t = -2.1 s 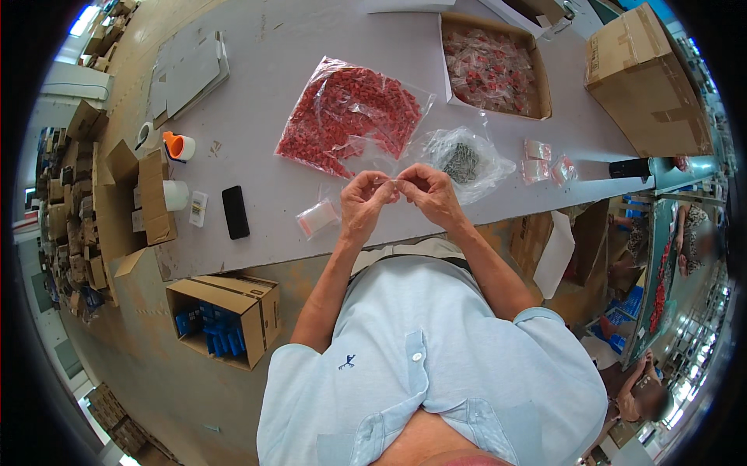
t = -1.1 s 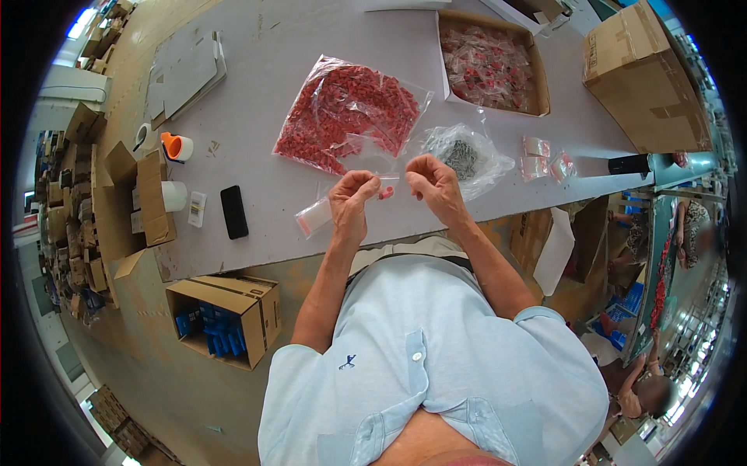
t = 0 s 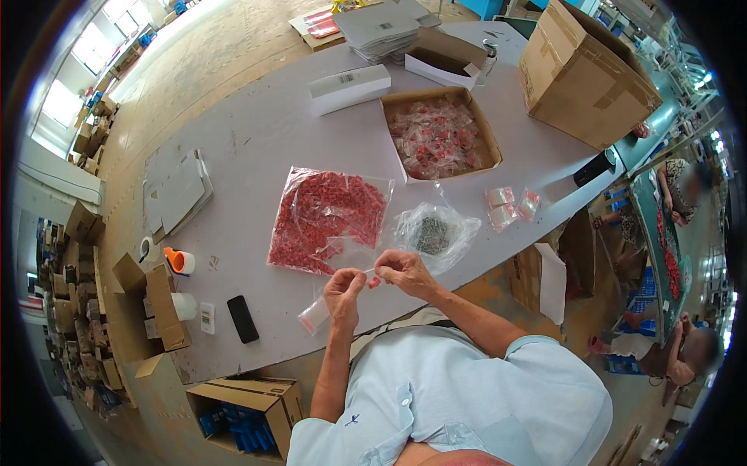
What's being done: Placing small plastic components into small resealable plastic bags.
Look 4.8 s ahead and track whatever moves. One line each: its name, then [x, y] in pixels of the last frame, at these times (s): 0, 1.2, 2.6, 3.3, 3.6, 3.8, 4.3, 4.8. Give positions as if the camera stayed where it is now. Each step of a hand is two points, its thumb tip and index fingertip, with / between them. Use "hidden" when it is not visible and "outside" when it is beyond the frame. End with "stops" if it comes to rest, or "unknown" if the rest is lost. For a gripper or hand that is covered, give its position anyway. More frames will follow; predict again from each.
small clear resealable bag: [372, 278] [379, 279] [387, 275] [386, 283] [396, 292] [396, 290] [408, 252] hidden
left hand: [364, 276]/[362, 274] [373, 277]/[373, 272] [382, 271]/[380, 269] [377, 276]/[375, 277] [391, 286]/[392, 286] [380, 280]/[385, 280] [355, 308]/[351, 314] [326, 333]/[319, 321]
right hand: [376, 272]/[375, 271] [383, 271]/[381, 274] [392, 272]/[391, 272] [392, 279]/[392, 276] [400, 290]/[402, 287] [406, 287]/[406, 289] [400, 238]/[397, 238] [342, 296]/[341, 293]

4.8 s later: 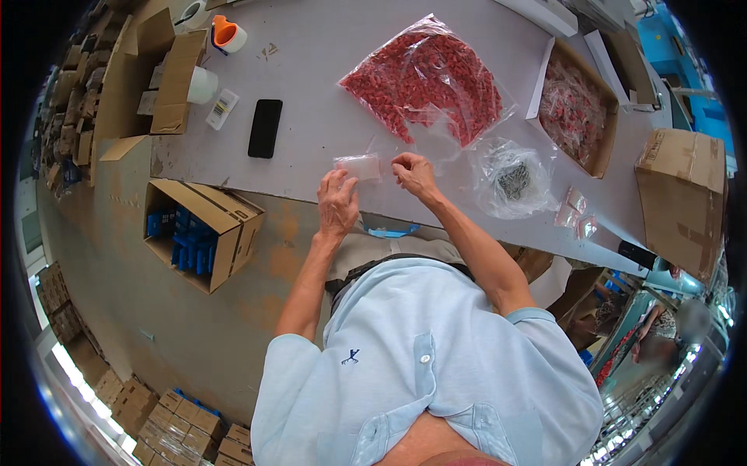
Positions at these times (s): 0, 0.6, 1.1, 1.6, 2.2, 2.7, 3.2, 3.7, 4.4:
small clear resealable bag: hidden hidden hidden [418, 170] [443, 169] [445, 171] [450, 175] [446, 171] [451, 179]
left hand: [352, 194]/[355, 178] [359, 184]/[360, 167] [359, 187]/[357, 174] [404, 172]/[405, 168] [433, 168]/[425, 170] [444, 176]/[437, 176] [444, 179]/[440, 176] [444, 177]/[436, 177] [447, 184]/[445, 184]
right hand: [393, 167]/[392, 163] [397, 160]/[399, 157] [390, 152]/[393, 147] [431, 176]/[430, 180] [453, 174]/[454, 171] [450, 174]/[447, 175] [458, 179]/[455, 178] [451, 179]/[451, 176] [457, 182]/[452, 182]

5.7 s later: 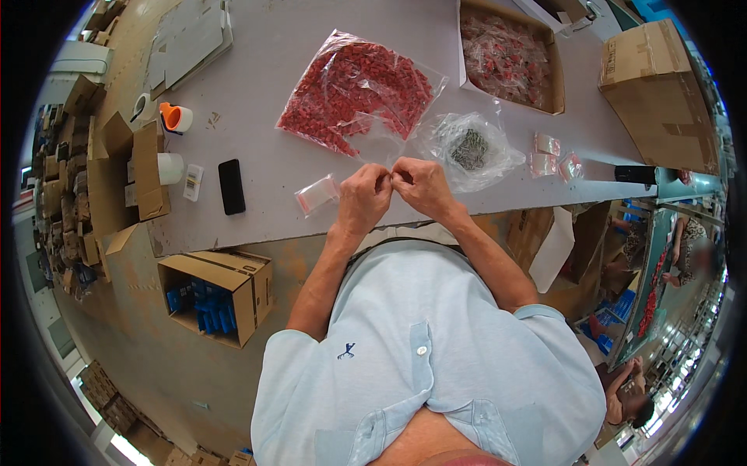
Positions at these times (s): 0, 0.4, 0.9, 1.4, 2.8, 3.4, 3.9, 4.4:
right hand: [396, 175]/[397, 174] [397, 175]/[398, 175] [401, 172]/[403, 178] [401, 174]/[401, 179] [411, 179]/[414, 171] [441, 161]/[441, 157] [457, 155]/[458, 150] [472, 151]/[471, 149]

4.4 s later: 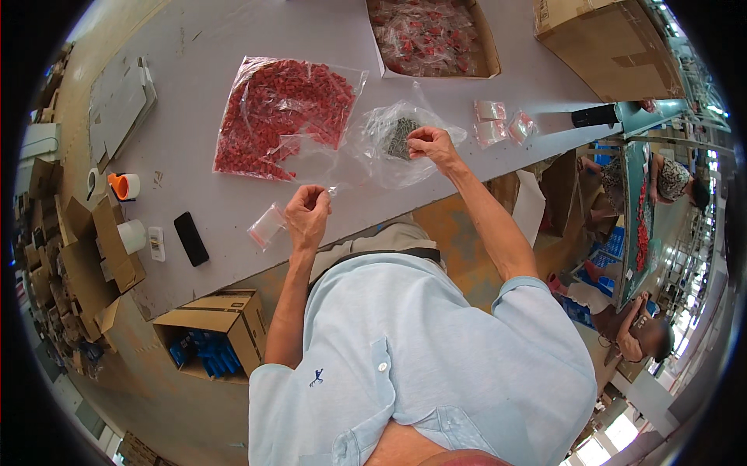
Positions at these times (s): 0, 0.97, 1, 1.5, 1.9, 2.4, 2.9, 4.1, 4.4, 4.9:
small clear resealable bag: [331, 192] [330, 179] [330, 179] [332, 180] [327, 183] [331, 184] [321, 190] [295, 196] [304, 197] [297, 209]
left hand: [325, 192]/[325, 192] [323, 182]/[320, 181] [323, 182]/[321, 181] [325, 183]/[325, 184] [320, 188]/[322, 187] [325, 185]/[325, 186] [309, 197]/[309, 198] [287, 201]/[286, 201] [299, 199]/[297, 196] [292, 214]/[292, 213]
right hand: [408, 140]/[408, 138] [334, 174]/[340, 171] [335, 175]/[340, 172] [341, 170]/[341, 171] [391, 147]/[392, 142] [335, 180]/[335, 172] [328, 177]/[328, 176] [308, 199]/[302, 181] [306, 198]/[303, 190] [313, 190]/[310, 186]

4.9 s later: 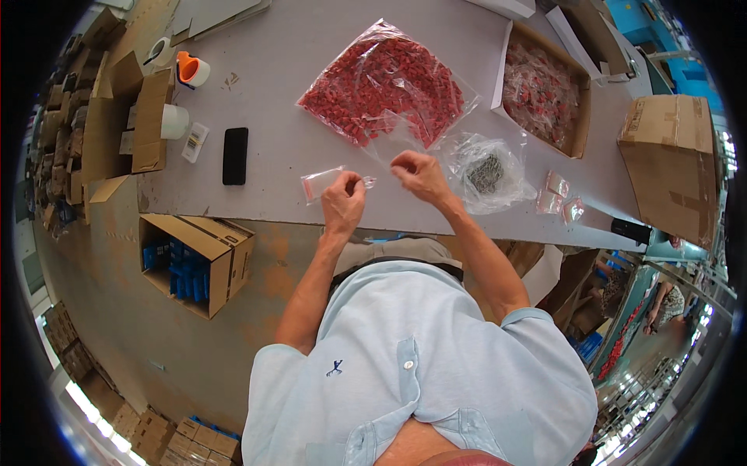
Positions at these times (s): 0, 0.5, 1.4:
small clear resealable bag: [368, 182] [348, 192] [402, 183]
left hand: [361, 183]/[361, 182] [340, 194]/[340, 193] [398, 181]/[398, 177]
right hand: [391, 172]/[390, 167] [379, 138]/[377, 134] [401, 179]/[407, 171]

